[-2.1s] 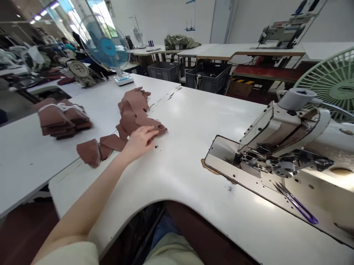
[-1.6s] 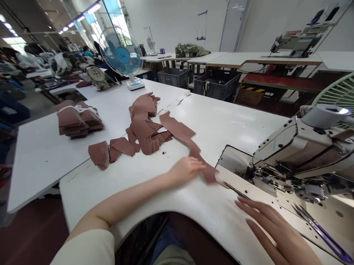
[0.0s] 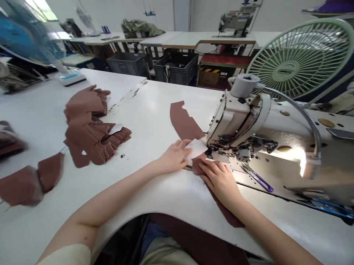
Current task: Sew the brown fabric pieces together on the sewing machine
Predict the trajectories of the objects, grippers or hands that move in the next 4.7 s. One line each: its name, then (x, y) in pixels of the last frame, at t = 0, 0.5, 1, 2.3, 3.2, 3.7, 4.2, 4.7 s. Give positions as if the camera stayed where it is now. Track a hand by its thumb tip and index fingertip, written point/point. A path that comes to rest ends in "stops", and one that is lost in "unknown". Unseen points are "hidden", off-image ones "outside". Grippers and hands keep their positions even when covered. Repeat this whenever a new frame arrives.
long brown fabric strip: (192, 135) (190, 138) (193, 139) (192, 135) (190, 131) (191, 129) (189, 120) (190, 118)
small white-backed brown fabric piece: (196, 148) (201, 156) (204, 158) (207, 156) stops
left hand: (186, 159)/(192, 154) (197, 161)/(199, 159) (197, 159)/(205, 161) (203, 156)/(208, 156) (202, 156)/(205, 156) (205, 153)/(203, 159) (204, 156)/(204, 161) (205, 153)/(205, 159)
right hand: (203, 172)/(200, 165) (210, 171)/(203, 167) (210, 169)/(204, 165) (213, 166)/(207, 161) (212, 171)/(206, 160) (205, 172)/(197, 169) (200, 176)/(197, 165) (194, 175)/(195, 162)

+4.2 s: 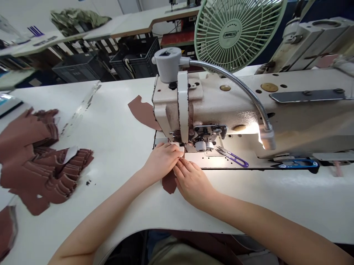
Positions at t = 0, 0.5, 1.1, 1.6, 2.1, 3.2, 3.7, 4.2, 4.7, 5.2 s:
long brown fabric strip: (152, 120) (151, 116) (160, 116) (162, 115) (161, 117) hidden hidden hidden hidden hidden
small white-backed brown fabric piece: (180, 149) (181, 151) (180, 147) (177, 144) (174, 141) hidden hidden hidden hidden hidden
long brown fabric strip: hidden hidden hidden hidden hidden (11, 182) (11, 181) (11, 178) (132, 166) (142, 163)
small white-backed brown fabric piece: hidden hidden hidden hidden hidden hidden hidden hidden outside (9, 240)
left hand: (176, 155)/(179, 160) (176, 151)/(180, 156) (176, 150)/(180, 152) (178, 151)/(179, 151) (167, 134)/(175, 134) (161, 264)/(170, 232) (61, 200)/(47, 192) (74, 196)/(88, 181) (55, 212)/(60, 207) unknown
right hand: (177, 176)/(172, 166) (170, 178)/(170, 163) (166, 173)/(170, 156) (166, 172)/(171, 155) (166, 171)/(165, 153) unknown

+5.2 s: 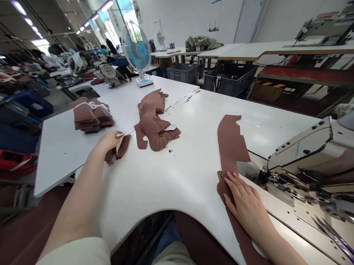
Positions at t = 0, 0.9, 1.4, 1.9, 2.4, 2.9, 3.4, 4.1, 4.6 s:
long brown fabric strip: (229, 166) (242, 151) (247, 158) (248, 157) (249, 156) (254, 154) (251, 151) (249, 148) (252, 145)
small white-backed brown fabric piece: (155, 153) (262, 167) (270, 180) (275, 183) (278, 182) (284, 184) (283, 183) (283, 183) (290, 185)
right hand: (227, 192)/(224, 178) (253, 198)/(248, 186) (262, 199)/(252, 190) (260, 199)/(251, 190) (265, 198)/(255, 188) (268, 198)/(259, 188) (268, 197)/(259, 187) (267, 202)/(257, 191) (263, 196)/(256, 186)

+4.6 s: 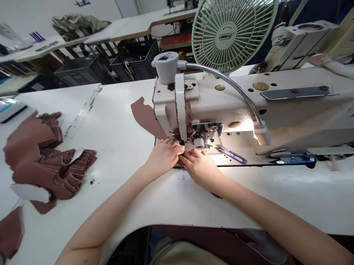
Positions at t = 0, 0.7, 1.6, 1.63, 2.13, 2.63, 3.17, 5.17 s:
long brown fabric strip: (156, 128) (152, 120) (154, 115) (155, 114) (162, 113) (161, 114) (154, 132) hidden
small white-backed brown fabric piece: (180, 149) (180, 149) (181, 148) (181, 148) (178, 148) (176, 147) (173, 146) hidden
long brown fabric strip: hidden hidden hidden hidden hidden (19, 163) (19, 163) (122, 186)
left hand: (174, 152)/(179, 154) (174, 155)/(175, 161) (174, 150)/(177, 155) (174, 150)/(176, 155) (175, 148)/(178, 150) (174, 146)/(179, 147) (157, 150)/(152, 137) (144, 205)/(149, 200)
right hand: (185, 162)/(180, 157) (180, 173)/(171, 169) (161, 182)/(164, 165) (161, 181)/(164, 165) (162, 172)/(165, 158) (164, 171)/(164, 157) (173, 173)/(166, 171) (167, 204)/(151, 193)

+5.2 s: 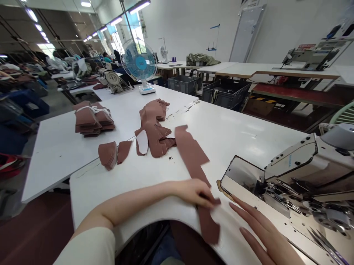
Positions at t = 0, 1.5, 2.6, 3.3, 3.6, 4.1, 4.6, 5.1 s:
small white-backed brown fabric piece: (142, 141) (129, 144) (144, 149) stops
long brown fabric strip: (198, 177) (224, 181) (241, 169) (242, 164) (240, 164) (241, 162) stops
small white-backed brown fabric piece: (107, 154) (107, 154) (247, 187) (251, 189) (250, 189) (258, 191) (260, 191) (257, 189)
left hand: (214, 208)/(215, 207) (132, 148)/(125, 148) (239, 188)/(235, 188) (245, 186)/(251, 191) (245, 189)/(250, 192) (252, 188)/(257, 192) (253, 188)/(258, 192) (249, 188)/(253, 192)
right hand: (245, 230)/(229, 205) (222, 190)/(219, 177) (256, 210)/(246, 200) (258, 211)/(248, 200) (257, 211)/(248, 200) (270, 212)/(258, 199) (271, 212)/(259, 199) (267, 214)/(254, 199)

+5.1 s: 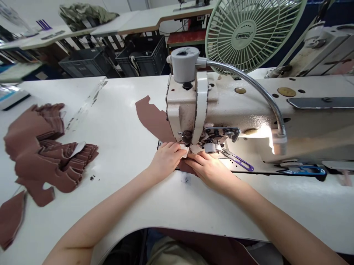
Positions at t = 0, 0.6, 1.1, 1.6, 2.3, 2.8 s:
long brown fabric strip: (164, 132) (162, 129) (161, 124) (157, 117) (157, 114) (166, 113)
left hand: (178, 155)/(184, 155) (178, 155)/(182, 157) (179, 153)/(182, 157) (180, 155)/(179, 161) (181, 150)/(181, 157) (178, 148)/(182, 152)
right hand: (195, 166)/(185, 160) (192, 165)/(186, 160) (183, 173)/(178, 172) (176, 174)/(173, 168) (165, 183)/(169, 164) (165, 172)/(171, 158)

